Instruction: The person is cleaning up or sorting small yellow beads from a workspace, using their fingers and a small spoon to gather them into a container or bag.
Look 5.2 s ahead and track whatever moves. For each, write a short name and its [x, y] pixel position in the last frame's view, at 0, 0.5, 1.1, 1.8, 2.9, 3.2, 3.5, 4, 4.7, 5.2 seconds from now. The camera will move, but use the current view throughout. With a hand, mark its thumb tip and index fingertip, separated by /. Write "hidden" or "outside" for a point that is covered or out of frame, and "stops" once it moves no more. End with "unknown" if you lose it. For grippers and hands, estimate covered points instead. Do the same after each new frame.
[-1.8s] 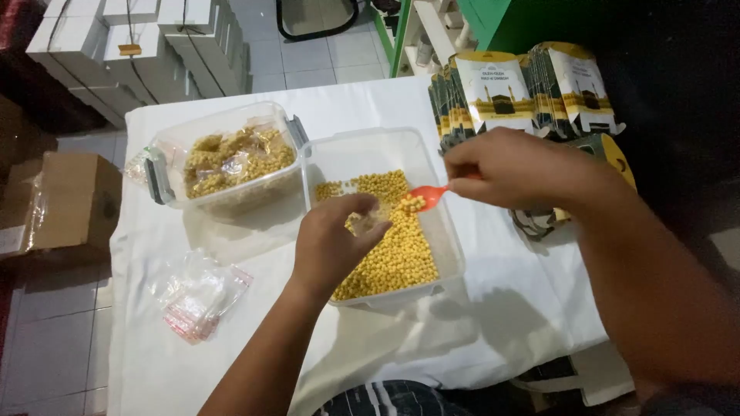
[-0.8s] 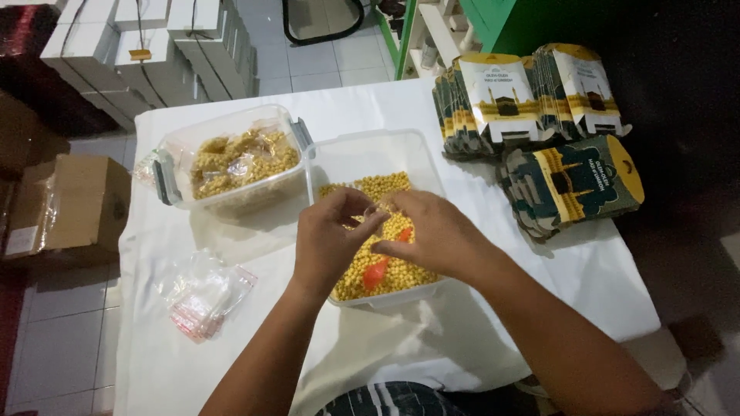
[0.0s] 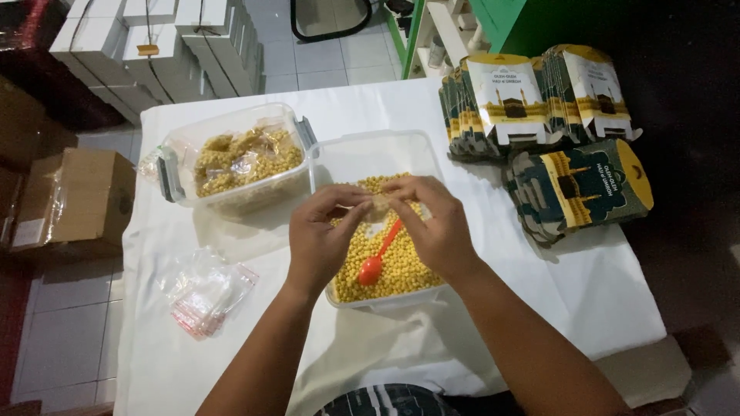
small clear zip bag: hidden hidden hidden hidden hidden [221, 297] [244, 262] [248, 237] [210, 262] [387, 235]
small clear zip bag: hidden hidden hidden hidden hidden [219, 298] [240, 264] [247, 237] [208, 263] [382, 236]
left hand: [371, 202]/[370, 199] [377, 210]/[375, 206] [375, 207]/[376, 203] [373, 209]/[373, 208] [219, 286]/[212, 278] [225, 305]/[223, 304] [238, 264]/[246, 266] [254, 237]/[250, 239] [212, 260]/[214, 263] [377, 233]/[377, 235]
right hand: [392, 195]/[390, 201] [387, 206]/[389, 212] [392, 202]/[392, 209] [388, 206]/[391, 211] [373, 260]/[387, 256] [373, 262]/[384, 256] [372, 258]/[382, 251] [374, 257]/[381, 238] [372, 262]/[378, 251] [398, 233]/[399, 238]

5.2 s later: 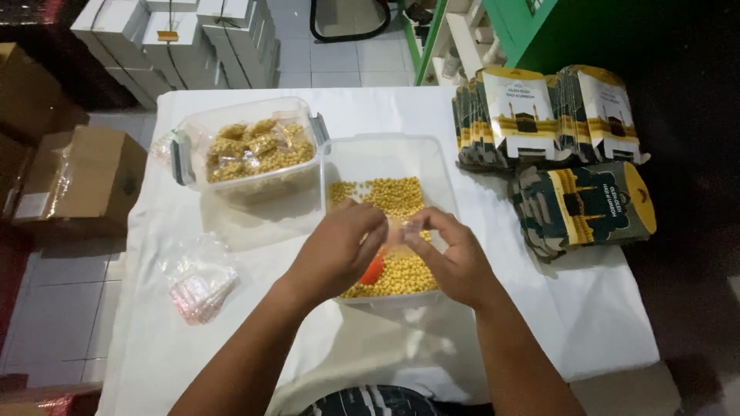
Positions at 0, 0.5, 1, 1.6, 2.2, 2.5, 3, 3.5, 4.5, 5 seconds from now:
small clear zip bag: [394, 235] [404, 235] [390, 229] [408, 234] [401, 237] [397, 233] [392, 230] [391, 234] [397, 232] [391, 218]
small clear zip bag: [390, 235] [348, 231] [250, 263] stops
left hand: [385, 231]/[384, 234] [329, 232]/[330, 218] [253, 241]/[245, 224] [414, 241]/[402, 233] [400, 234]/[397, 232] [395, 223]/[392, 224] [391, 243]/[410, 210] [397, 245]/[400, 214] [403, 245]/[406, 222] [397, 230]/[398, 198]
right hand: [406, 233]/[406, 238] [416, 233]/[440, 249] [411, 228]/[391, 221] [406, 234]/[415, 239] [393, 244]/[416, 250] [400, 230]/[408, 238] [398, 231]/[397, 237] [396, 225]/[403, 245] [399, 222]/[408, 241] [421, 211]/[407, 231]

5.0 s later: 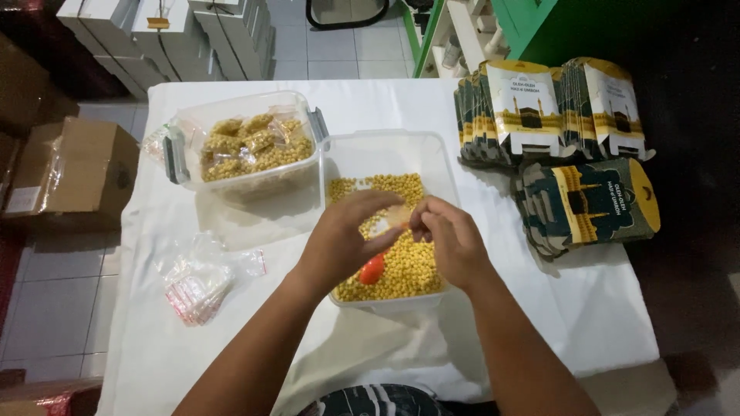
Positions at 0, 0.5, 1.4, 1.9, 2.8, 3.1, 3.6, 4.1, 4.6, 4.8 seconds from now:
orange plastic spoon: [380, 254] [387, 262] [390, 272] [436, 232] [446, 209] [441, 204] [404, 248] [407, 256] [456, 210] [451, 209]
small clear zip bag: [395, 220] [379, 200] [377, 203] [379, 210] [383, 222] [381, 224] [382, 208] [384, 208] [388, 224] [385, 228]
left hand: [402, 232]/[403, 199] [387, 205]/[387, 177] [391, 215]/[384, 175] [391, 217]/[389, 185] [399, 232]/[402, 203] [400, 235]/[401, 204] [396, 215]/[388, 188] [395, 213]/[389, 188] [400, 231]/[399, 199] [401, 236]/[402, 204]
right hand: [426, 212]/[411, 233] [391, 244]/[394, 249] [394, 265]/[394, 274] [452, 227]/[437, 228] [461, 195]/[461, 208] [461, 194]/[459, 206] [416, 244]/[419, 246] [414, 250]/[412, 250] [475, 207]/[471, 210] [469, 205]/[458, 203]

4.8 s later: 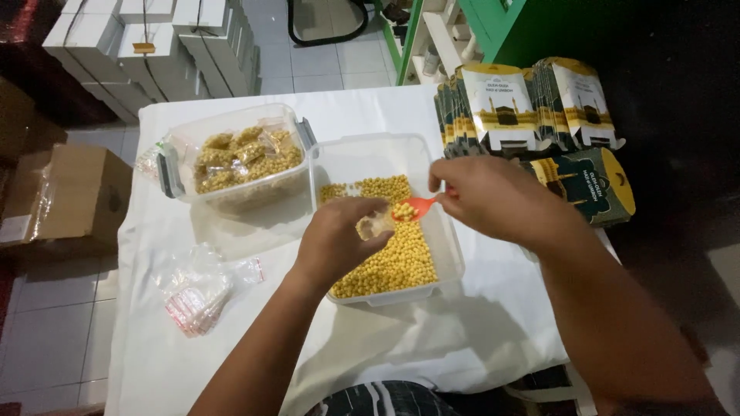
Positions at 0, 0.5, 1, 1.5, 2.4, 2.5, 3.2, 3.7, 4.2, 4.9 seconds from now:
orange plastic spoon: [431, 201] [424, 206] [435, 193] [383, 277] [438, 206] [435, 206] [431, 209] [427, 213] [419, 232] [389, 264]
small clear zip bag: [372, 225] [373, 224] [372, 215] [369, 207] [373, 228] [373, 227] [372, 228] [373, 229] [368, 218] [381, 211]
left hand: [388, 232]/[387, 202] [388, 232]/[385, 206] [384, 218]/[381, 195] [383, 215]/[374, 192] [389, 232]/[388, 207] [389, 235]/[389, 209] [391, 234]/[388, 208] [393, 235]/[390, 207] [382, 219]/[375, 197] [372, 200]/[371, 189]
right hand: [448, 196]/[438, 196] [435, 196]/[432, 201] [446, 181]/[452, 193] [391, 262]/[386, 268] [458, 207]/[445, 205] [453, 204]/[445, 204] [444, 202]/[456, 217] [439, 206]/[444, 217] [437, 236]/[434, 236] [385, 218]/[384, 209]

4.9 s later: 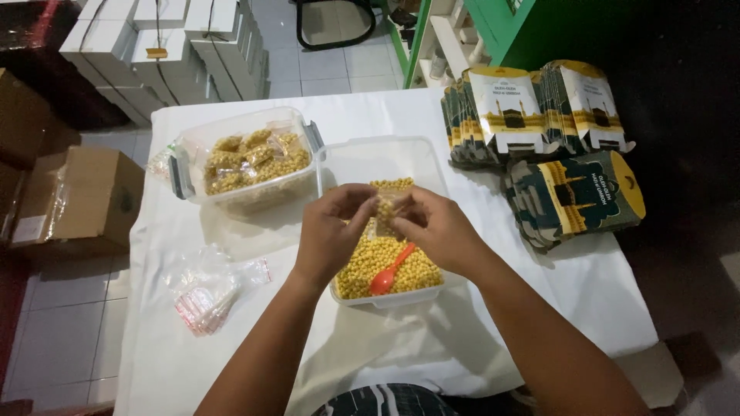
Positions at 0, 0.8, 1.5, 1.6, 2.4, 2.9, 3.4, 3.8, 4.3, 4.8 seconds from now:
small clear zip bag: [385, 214] [386, 217] [389, 222] [389, 222] [389, 219] [389, 216] [388, 220] [265, 153] hidden hidden
left hand: [375, 202]/[375, 191] [381, 208]/[378, 201] [383, 214]/[383, 209] [385, 214]/[384, 211] [386, 211]/[383, 211] [378, 207]/[376, 209] [385, 213]/[376, 218] [268, 134]/[265, 135] [250, 296]/[242, 303] [258, 286]/[259, 297]
right hand: [389, 220]/[388, 211] [393, 208]/[393, 212] [392, 214]/[392, 214] [392, 215]/[392, 215] [395, 211]/[393, 213] [399, 207]/[400, 213] [398, 212]/[403, 219] [398, 242]/[407, 241] [397, 248]/[406, 248] [394, 252]/[403, 250]

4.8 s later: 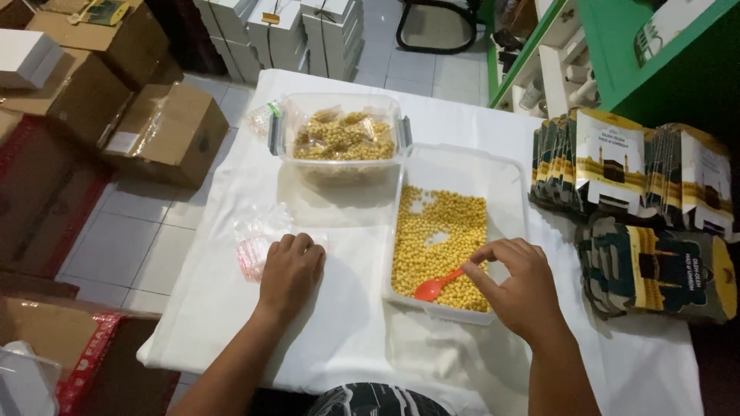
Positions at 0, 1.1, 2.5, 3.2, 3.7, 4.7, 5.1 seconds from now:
small clear zip bag: [312, 244] [467, 245] [471, 249] [480, 235] [478, 248] stops
left hand: [315, 255]/[314, 265] [462, 234]/[469, 227] [479, 251]/[469, 247] [466, 246]/[476, 231] [467, 255]/[480, 238] [472, 265]/[491, 235] [473, 264]/[489, 243]
right hand: [464, 266]/[471, 267] [474, 241]/[478, 238] [469, 245]/[472, 254] [467, 249]/[473, 258] [468, 246]/[469, 246] [469, 253]/[480, 257] [477, 248]/[483, 252]

